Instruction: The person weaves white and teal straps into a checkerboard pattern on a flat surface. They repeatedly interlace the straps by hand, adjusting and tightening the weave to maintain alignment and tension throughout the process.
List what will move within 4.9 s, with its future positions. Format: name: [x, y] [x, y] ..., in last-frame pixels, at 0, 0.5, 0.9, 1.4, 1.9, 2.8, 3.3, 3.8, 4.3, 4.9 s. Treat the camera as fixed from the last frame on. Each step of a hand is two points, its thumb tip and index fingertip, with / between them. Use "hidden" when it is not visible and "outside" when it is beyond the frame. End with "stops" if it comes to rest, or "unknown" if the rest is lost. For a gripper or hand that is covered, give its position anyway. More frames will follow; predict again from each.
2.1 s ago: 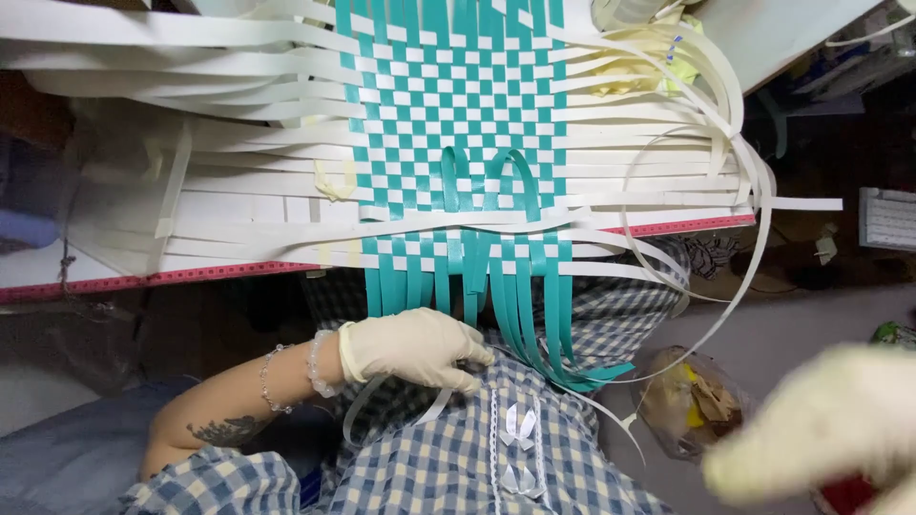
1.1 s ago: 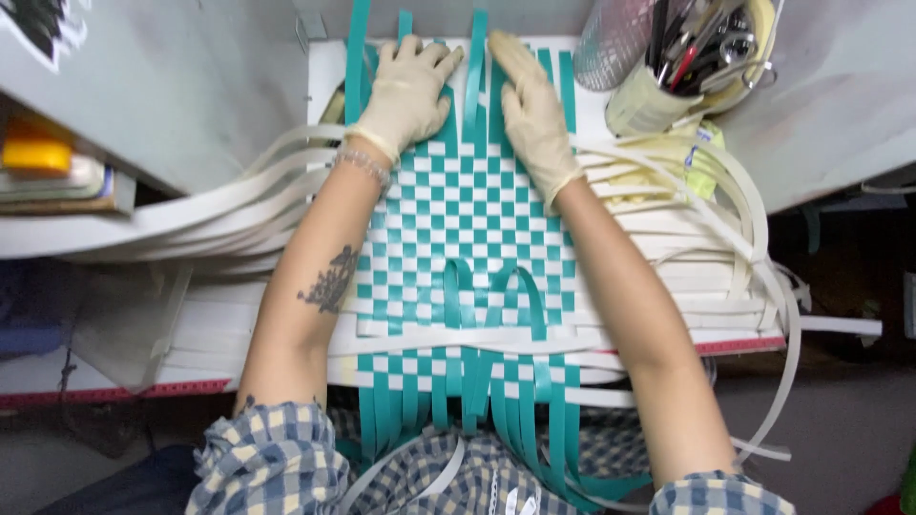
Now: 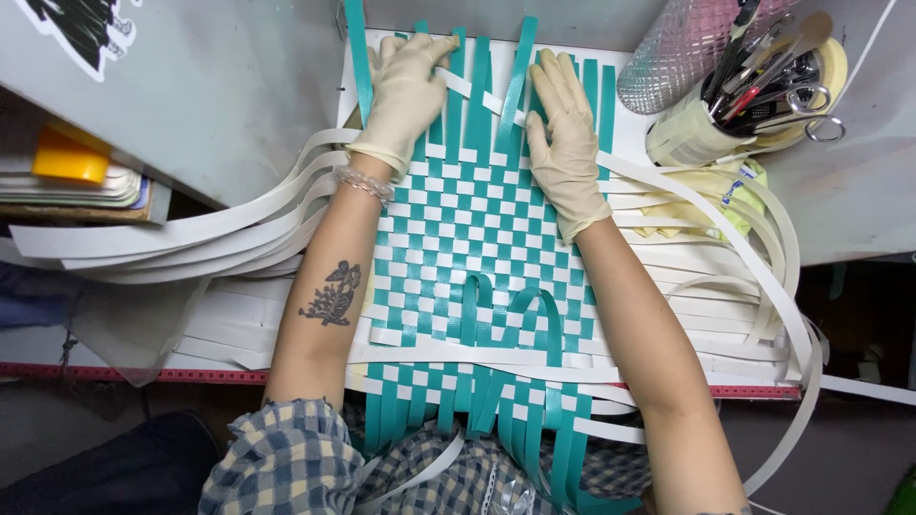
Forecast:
white plastic strap: [701, 207] [682, 206] [680, 199] [677, 200] [677, 203] [682, 201] [675, 198] [663, 194] stops
left hand: [432, 76]/[460, 43] [372, 30]/outside [383, 65]/[382, 44] [412, 42]/[384, 7] [417, 31]/outside [417, 30]/outside [419, 34]/[399, 7] [421, 40]/[422, 5] [411, 45]/[421, 10] [383, 21]/outside
right hand: [536, 110]/[533, 65] [499, 127]/[497, 78] [477, 147]/[477, 96] [476, 154]/[476, 101] [476, 156]/[472, 107] [503, 110]/[491, 70] [458, 57]/[453, 49] [459, 74]/[452, 57] [450, 80]/[446, 73] [468, 96]/[456, 40]

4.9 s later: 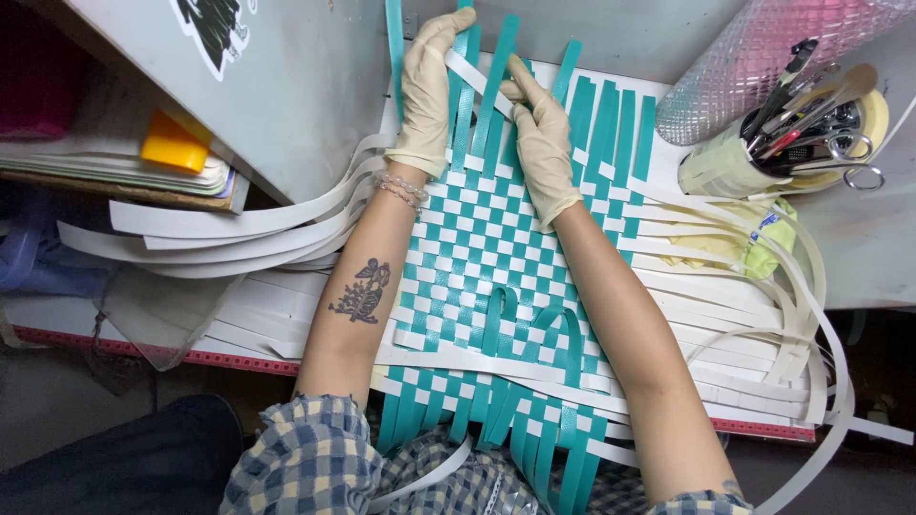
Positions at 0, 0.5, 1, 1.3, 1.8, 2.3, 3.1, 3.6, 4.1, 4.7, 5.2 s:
white plastic strap: [708, 223] [709, 224] [711, 222] [703, 219] [672, 192] [661, 184] [619, 189] [484, 138] [515, 141] [549, 164] [556, 151]
left hand: [448, 34]/[473, 16] [462, 49]/[458, 6] [393, 16]/[432, 25] [458, 37]/outside [416, 101]/[417, 92] [399, 114]/[393, 102] [214, 240]/[213, 265] [16, 283]/[20, 270] [548, 307]/[564, 263] [542, 152]/[525, 117] [546, 153]/[543, 108]
right hand: [519, 112]/[515, 58] [482, 108]/[516, 50] [502, 97]/[513, 54] [489, 107]/[495, 63] [480, 111]/[477, 68] [493, 111]/[496, 62] [485, 114]/[479, 56] [527, 146]/[534, 89] [555, 195]/[591, 137] [601, 149]/[596, 143] [599, 134]/[606, 146]

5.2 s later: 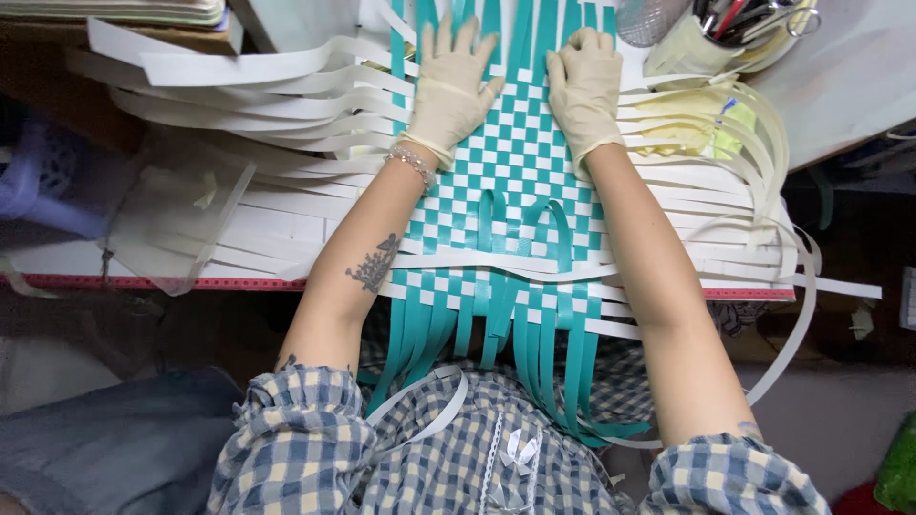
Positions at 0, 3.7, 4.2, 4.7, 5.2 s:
white plastic strap: [512, 74] hidden hidden hidden [535, 55]

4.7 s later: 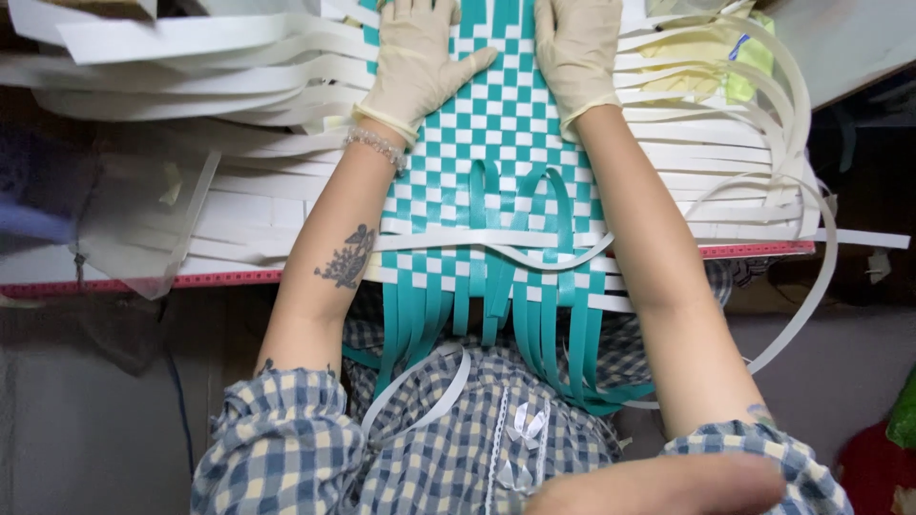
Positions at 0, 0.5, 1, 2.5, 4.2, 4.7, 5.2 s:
white plastic strap: hidden [519, 16] [530, 8] hidden [505, 31] stops
white plastic strap: [452, 392] [452, 392] [452, 392] [452, 392] [648, 489] [644, 397] outside
left hand: [500, 50]/[449, 26] [505, 30]/outside [509, 43]/outside [515, 306]/[506, 259] [415, 216]/[446, 177] [411, 218]/[419, 209] [229, 308]/[249, 302]
right hand: outside/[556, 22] outside [609, 14]/[614, 15] [576, 426]/[544, 375] unknown

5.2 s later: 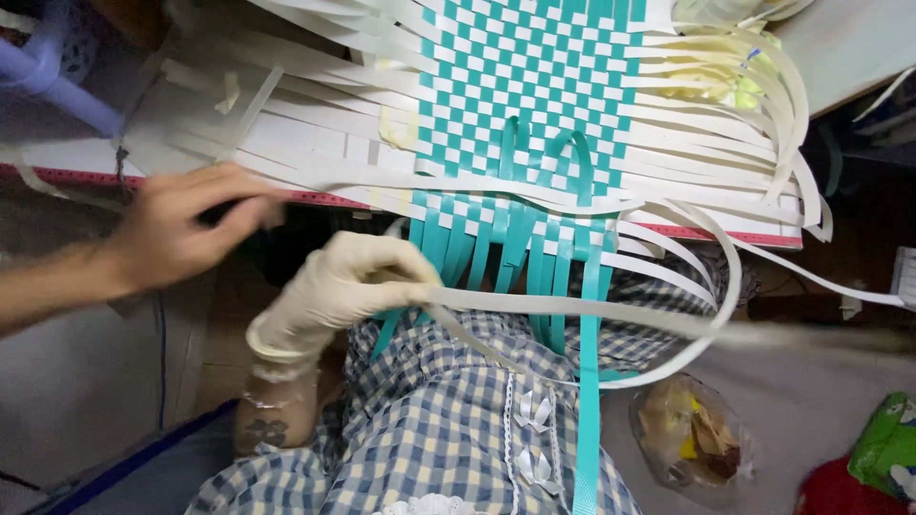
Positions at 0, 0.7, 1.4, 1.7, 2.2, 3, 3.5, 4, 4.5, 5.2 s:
white plastic strap: [658, 372] [666, 430] [740, 400] [745, 396] [725, 385] [629, 397] [632, 388] [640, 417] [703, 437] [656, 423]
small piece of masking tape: hidden [494, 334] [591, 335] [592, 357] [532, 372] [250, 213] [262, 227] stops
left hand: [264, 208]/[283, 206] [496, 300]/[484, 339] [602, 398]/[602, 326] [564, 355]/[548, 347] [514, 363]/[530, 364] [257, 206]/[241, 238] [169, 242]/[174, 223] [532, 377]/[530, 248] [615, 329]/[585, 318] [632, 67]/[658, 41]
right hand: [800, 485]/[771, 389] [695, 367]/[674, 334] [598, 372]/[594, 406] [604, 378]/[608, 427] [609, 368]/[614, 417] [718, 357]/[692, 376] [735, 357]/[708, 365] [665, 383]/[659, 359] [633, 333]/[633, 314] [708, 78]/[708, 66]

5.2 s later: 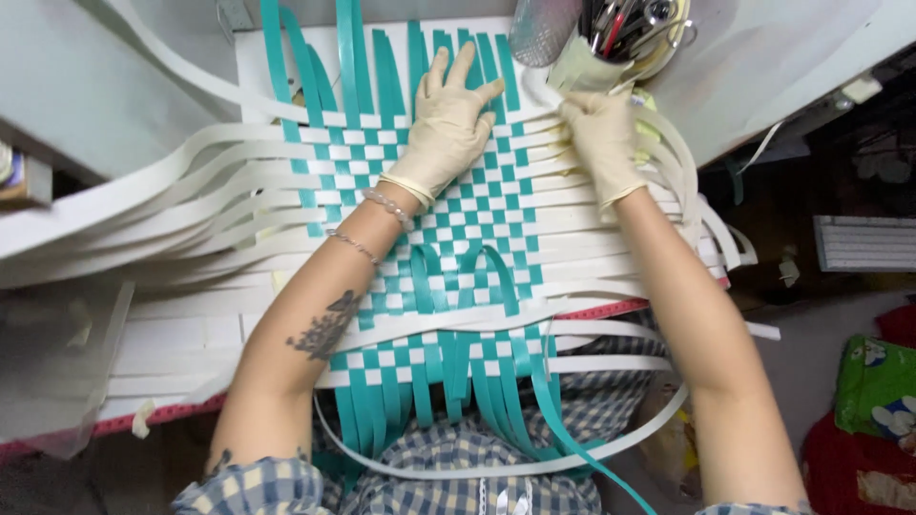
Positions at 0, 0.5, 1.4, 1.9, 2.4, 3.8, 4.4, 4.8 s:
white plastic strap: [601, 452] [634, 415] [675, 272] [686, 292] [707, 240] [707, 226] [697, 213] [698, 217]
left hand: [488, 115]/[504, 87] [484, 110]/[494, 76] [484, 98]/[517, 87] [472, 74]/[466, 64] [472, 106]/[481, 108] [478, 82]/[486, 68] [416, 58]/[432, 61] [427, 63]/[439, 56]
right hand: [560, 108]/[559, 97] [555, 107]/[550, 90] [533, 113]/[529, 100] [533, 98]/[537, 78] [475, 115]/[470, 100] [496, 93]/[492, 92] [496, 64]/[490, 45] [466, 82]/[463, 80]

